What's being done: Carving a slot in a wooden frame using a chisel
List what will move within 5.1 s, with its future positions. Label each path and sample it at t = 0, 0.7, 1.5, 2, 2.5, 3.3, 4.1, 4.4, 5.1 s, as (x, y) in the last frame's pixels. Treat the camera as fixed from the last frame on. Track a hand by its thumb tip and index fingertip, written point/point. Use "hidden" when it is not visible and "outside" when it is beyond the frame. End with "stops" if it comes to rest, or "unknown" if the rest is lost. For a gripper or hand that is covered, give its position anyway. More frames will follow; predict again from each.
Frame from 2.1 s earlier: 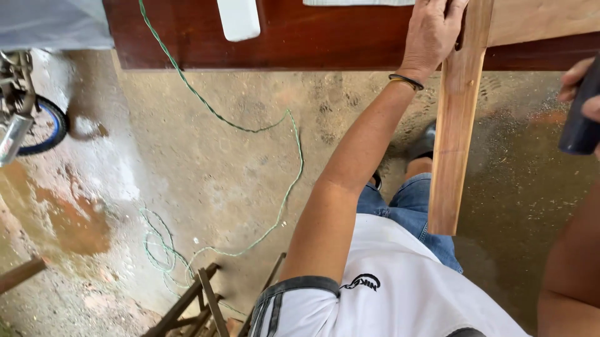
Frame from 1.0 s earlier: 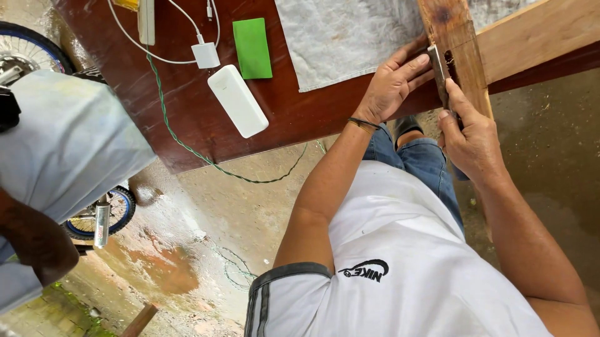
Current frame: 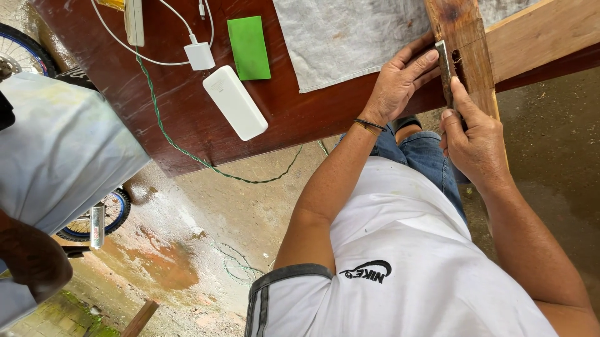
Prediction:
chisel with dark handle: (452, 110) (449, 113) (456, 107) (455, 93) (456, 110) (460, 110) (461, 108) (464, 104) (493, 101)
left hand: (434, 57)/(435, 34) (432, 55)/(436, 34) (431, 53)/(436, 38) (419, 46)/(433, 45) (431, 51)/(439, 40) (437, 58)/(438, 40) (438, 57)/(438, 39) (437, 55)/(437, 41) (441, 29)/(441, 27)
right hand: (448, 113)/(449, 78) (444, 112)/(446, 77) (451, 104)/(449, 69) (450, 97)/(448, 62) (454, 105)/(452, 75) (457, 98)/(454, 67) (458, 95)/(454, 63) (462, 93)/(456, 61) (481, 102)/(482, 78)

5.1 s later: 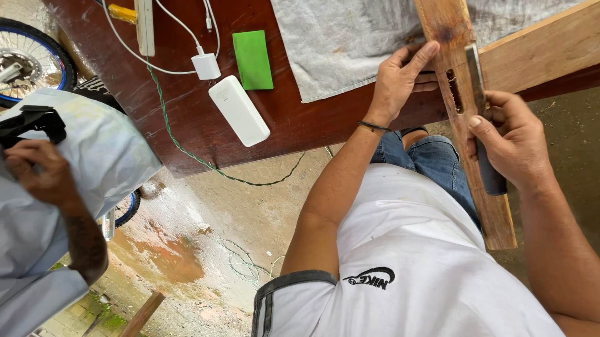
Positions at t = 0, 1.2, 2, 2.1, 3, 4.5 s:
chisel with dark handle: (483, 120) (440, 114) (430, 120) (428, 121) (424, 116) (436, 103)
left hand: (434, 49)/(436, 45) (424, 57)/(428, 38) (420, 61)/(426, 43) (422, 62)/(427, 42) (419, 56)/(428, 43) (415, 47)/(422, 50)
right hand: (471, 120)/(473, 97) (435, 82)/(426, 76) (426, 88)/(416, 80) (426, 90)/(415, 80) (422, 87)/(410, 74) (430, 73)/(414, 67)

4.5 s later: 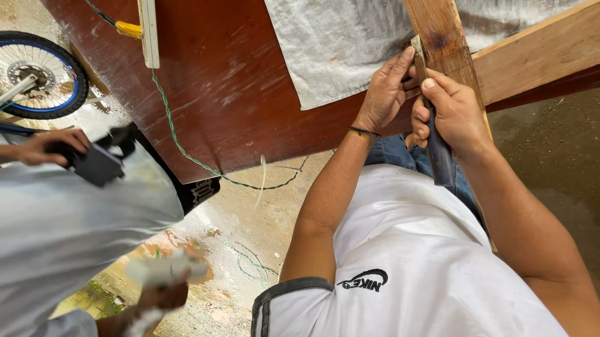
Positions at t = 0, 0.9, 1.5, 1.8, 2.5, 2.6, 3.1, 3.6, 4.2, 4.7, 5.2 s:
chisel with dark handle: (430, 112) (431, 125) (428, 123) (430, 127) (428, 127) (429, 124) (426, 120) (420, 110) (421, 103) (417, 93) (417, 94)
left hand: (410, 56)/(418, 59) (415, 62)/(422, 52) (416, 61)/(423, 50) (418, 61)/(424, 52) (418, 61)/(424, 52) (416, 60)/(422, 53) (414, 55)/(423, 56) (408, 45)/(418, 61) (408, 36)/(422, 44) (404, 25)/(416, 49) (405, 23)/(412, 52)
right hand: (424, 84)/(409, 77) (425, 96)/(413, 90) (425, 93)/(411, 86) (426, 94)/(412, 85) (426, 97)/(412, 87) (427, 94)/(411, 85) (423, 89)/(410, 80) (417, 80)/(403, 70) (417, 71)/(402, 64) (412, 61)/(398, 56) (411, 60)/(397, 54)

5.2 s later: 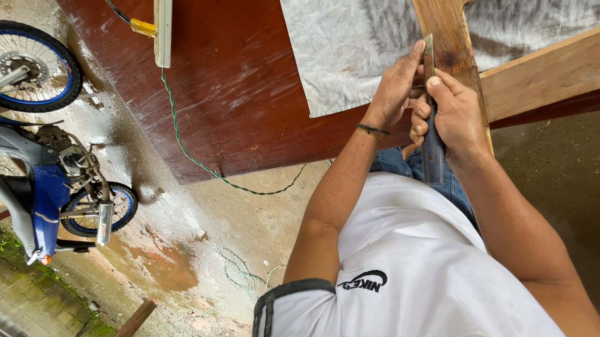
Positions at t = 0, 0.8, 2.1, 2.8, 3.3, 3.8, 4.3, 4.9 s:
chisel with dark handle: (431, 110) (440, 124) (437, 118) (437, 110) (435, 107) (434, 103) (452, 84) (469, 104)
left hand: (422, 43)/(426, 70) (410, 53)/(416, 46) (424, 56)/(430, 45) (423, 50)/(430, 48) (423, 46)/(430, 51) (422, 41)/(427, 54) (404, 21)/(427, 51) (414, 48)/(431, 47)
right hand: (428, 77)/(414, 71) (430, 96)/(418, 91) (431, 84)/(426, 88) (431, 78)/(418, 74) (430, 74)/(419, 73) (429, 70)/(420, 73) (445, 52)/(429, 45) (466, 106)/(464, 75)

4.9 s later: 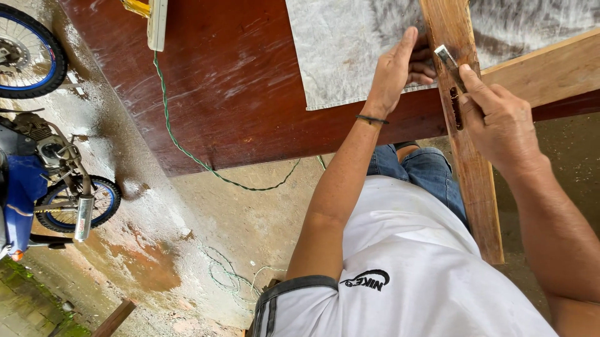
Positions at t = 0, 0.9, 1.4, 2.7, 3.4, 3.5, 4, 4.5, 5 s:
chisel with dark handle: (469, 98) (468, 93) (467, 104) (464, 83) (464, 71) (465, 80) (461, 67) (465, 85) (468, 103)
left hand: (417, 38)/(433, 41) (432, 60)/(435, 49) (433, 64)/(435, 47) (432, 51)/(435, 47) (427, 38)/(432, 57) (430, 44)/(434, 53) (431, 33)/(433, 53) (427, 29)/(425, 59) (435, 72)/(437, 51)
right hand: (466, 100)/(465, 68) (462, 96)/(458, 66) (463, 105)/(458, 76) (455, 90)/(454, 55) (451, 75)/(452, 42) (455, 82)/(453, 49) (451, 71)/(452, 37) (462, 38)/(455, 25) (460, 106)/(457, 77)

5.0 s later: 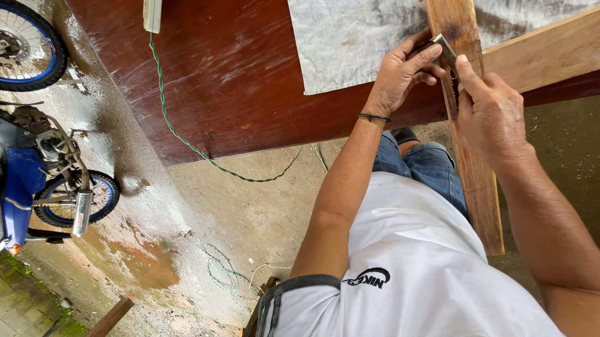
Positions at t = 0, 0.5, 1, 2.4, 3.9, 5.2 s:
chisel with dark handle: (471, 84) (468, 82) (467, 70) (465, 65) (460, 61) (473, 109)
left hand: (437, 51)/(439, 32) (439, 45)/(438, 31) (437, 37)/(440, 31) (433, 31)/(437, 38) (428, 26)/(434, 38) (437, 57)/(438, 39)
right hand: (462, 88)/(460, 57) (462, 87)/(460, 53) (453, 77)/(457, 40) (450, 71)/(456, 34) (446, 68)/(452, 29) (472, 99)/(470, 64)

